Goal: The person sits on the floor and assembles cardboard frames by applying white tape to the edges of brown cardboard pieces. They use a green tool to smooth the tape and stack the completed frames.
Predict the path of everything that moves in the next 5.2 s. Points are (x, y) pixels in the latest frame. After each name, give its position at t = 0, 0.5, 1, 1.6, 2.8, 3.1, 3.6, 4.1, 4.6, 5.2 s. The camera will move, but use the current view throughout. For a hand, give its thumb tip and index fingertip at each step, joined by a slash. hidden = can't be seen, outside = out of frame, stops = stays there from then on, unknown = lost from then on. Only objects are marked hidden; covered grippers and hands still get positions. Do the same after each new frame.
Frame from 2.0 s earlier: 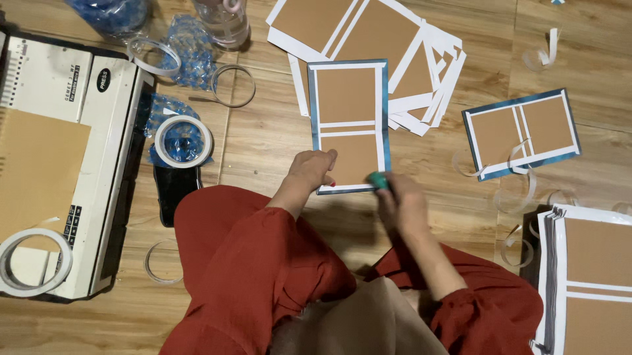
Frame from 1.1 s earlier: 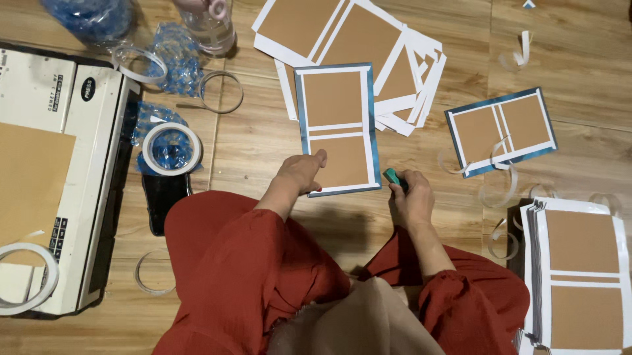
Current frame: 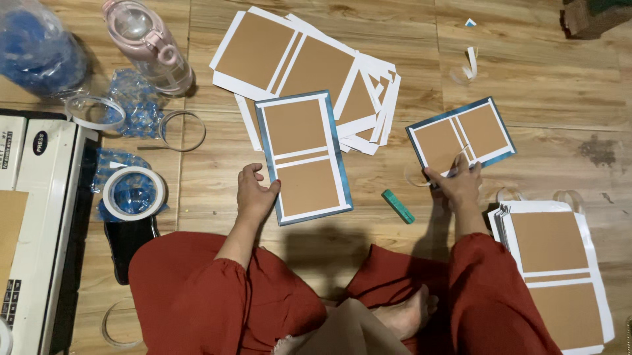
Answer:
blue-edged cardboard cover: (302, 157) (302, 158) (345, 133) (454, 151) (449, 172) (436, 150) (248, 155) (169, 168) (151, 176) (150, 176)
blue-edged cardboard cover: (461, 139) (461, 139) (461, 139) (461, 139) (445, 159) (433, 135) (244, 144) (151, 159) (135, 165) (135, 165)
cardboard cover with white flaps: (286, 63) (286, 63) (286, 63) (286, 63) (286, 63) (286, 63) (286, 63) (286, 63) (328, 83) (327, 80)
curled white tape backing strip: (439, 177) (428, 233) (444, 233) stops
left hand: (276, 185)/(258, 169) (280, 180)/(264, 167) (281, 182)/(273, 171) (336, 186)/(335, 174) (401, 197)/(395, 197) (375, 193)/(356, 191) (190, 191)/(183, 184) (124, 210)/(114, 202) (118, 205)/(67, 224) (273, 122)/(271, 125)
right hand: (425, 172)/(461, 155) (426, 199)/(422, 198) (380, 152)/(391, 147) (486, 151)/(518, 148) (507, 164)/(513, 164) (472, 153)/(484, 144) (303, 164)/(312, 141) (339, 160)/(334, 136) (395, 122)/(409, 125) (357, 122)/(400, 118)

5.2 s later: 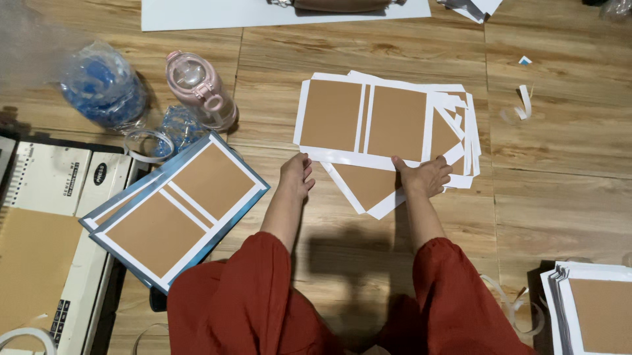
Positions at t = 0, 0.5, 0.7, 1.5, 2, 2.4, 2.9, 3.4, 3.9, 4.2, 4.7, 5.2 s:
green smoothing tool: (433, 255) (433, 255) (433, 255) (433, 255) (433, 255) (433, 255) (458, 250) (476, 273) stops
cardboard cover with white flaps: (364, 118) (371, 111) (366, 101) (364, 99) (365, 99) (372, 185) (357, 215) (359, 219) stops
left hand: (307, 156)/(305, 157) (324, 138)/(314, 139) (329, 139)/(315, 138) (350, 259)/(351, 221) (350, 260)/(352, 220) (295, 216)/(282, 214) (307, 242)/(298, 230) (307, 247)/(291, 232) stops
right hand: (393, 162)/(440, 160) (410, 165)/(433, 162) (417, 162)/(426, 161) (395, 143)/(424, 149) (416, 148)/(431, 142) (445, 228)/(459, 200) (455, 263)/(462, 245) (313, 270)/(317, 269) (315, 271)/(318, 265) (316, 265)/(314, 260) (378, 252)/(379, 251) (310, 267)/(309, 269)

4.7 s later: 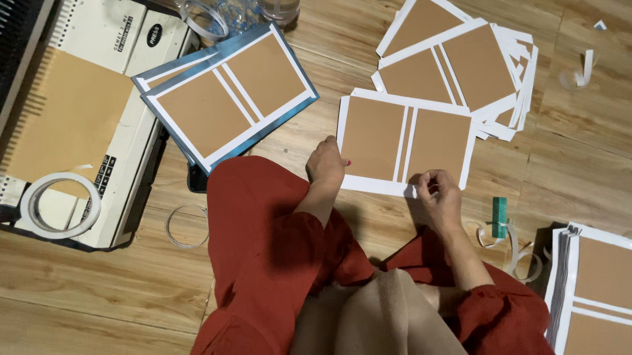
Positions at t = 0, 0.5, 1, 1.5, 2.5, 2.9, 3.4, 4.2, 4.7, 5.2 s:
curled white tape backing strip: hidden hidden (351, 182) (344, 174) (543, 194) (509, 170) stops
left hand: (346, 164)/(333, 150) (344, 163)/(332, 149) (346, 163)/(333, 150) (346, 163)/(333, 150) (344, 151)/(336, 151) (342, 157)/(334, 141) (368, 200)/(377, 179) (370, 177)/(369, 146) (369, 169)/(365, 157) (360, 165)/(358, 160)
right hand: (416, 179)/(416, 179) (345, 183)/(343, 185) (351, 186)/(355, 184) (348, 184)/(345, 179) (538, 194)/(540, 196) (483, 197)/(515, 177) (398, 192)/(397, 190) (409, 182)/(425, 158) (375, 218)/(401, 181) (488, 208)/(510, 208)

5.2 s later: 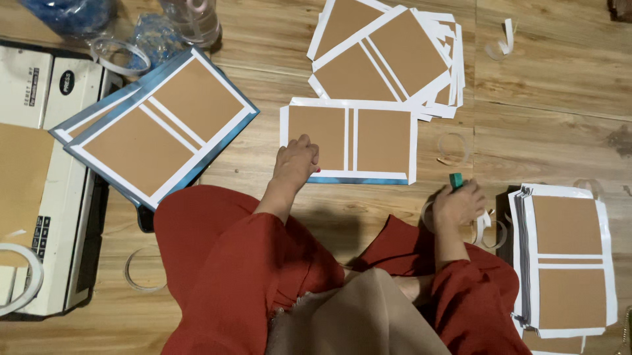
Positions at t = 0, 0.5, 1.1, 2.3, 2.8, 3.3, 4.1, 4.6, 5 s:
green smoothing tool: (457, 184) (314, 183) (292, 194) (351, 169) (480, 158) stops
cardboard cover with white flaps: (352, 140) (351, 144) (352, 146) (351, 141) (351, 143) (397, 120) (354, 139) (354, 147) (353, 146)
left hand: (316, 170)/(312, 166) (314, 169)/(315, 162) (310, 154)/(315, 157) (308, 149)/(314, 140) (312, 155)/(312, 141) (382, 100)/(362, 103) (286, 149)/(286, 154) (291, 160)/(289, 161) (289, 161)/(287, 161)
right hand: (447, 187)/(466, 183) (328, 199)/(330, 186) (312, 207)/(312, 199) (356, 185)/(356, 178) (399, 141)/(419, 138) (479, 76)/(522, 51) (338, 179)/(337, 171) (294, 178)/(297, 175) (293, 176)/(297, 176)

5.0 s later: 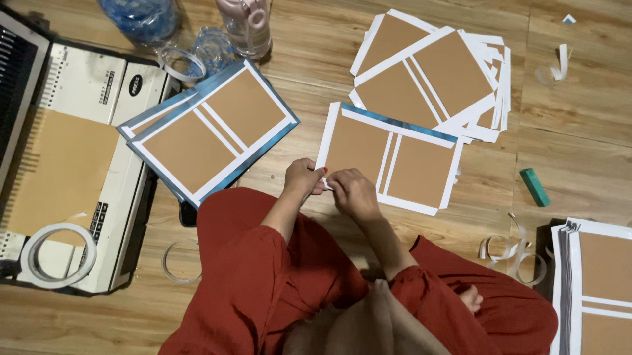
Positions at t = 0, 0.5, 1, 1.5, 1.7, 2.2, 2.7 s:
left hand: (324, 171)/(321, 171) (329, 172)/(325, 173) (337, 171)/(333, 170) (334, 169)/(330, 168) stops
right hand: (327, 186)/(331, 187) (332, 184)/(335, 185) (351, 189)/(352, 187) (344, 186)/(344, 186) (342, 184)/(344, 184) (342, 180)/(346, 179) (336, 193)/(341, 191)

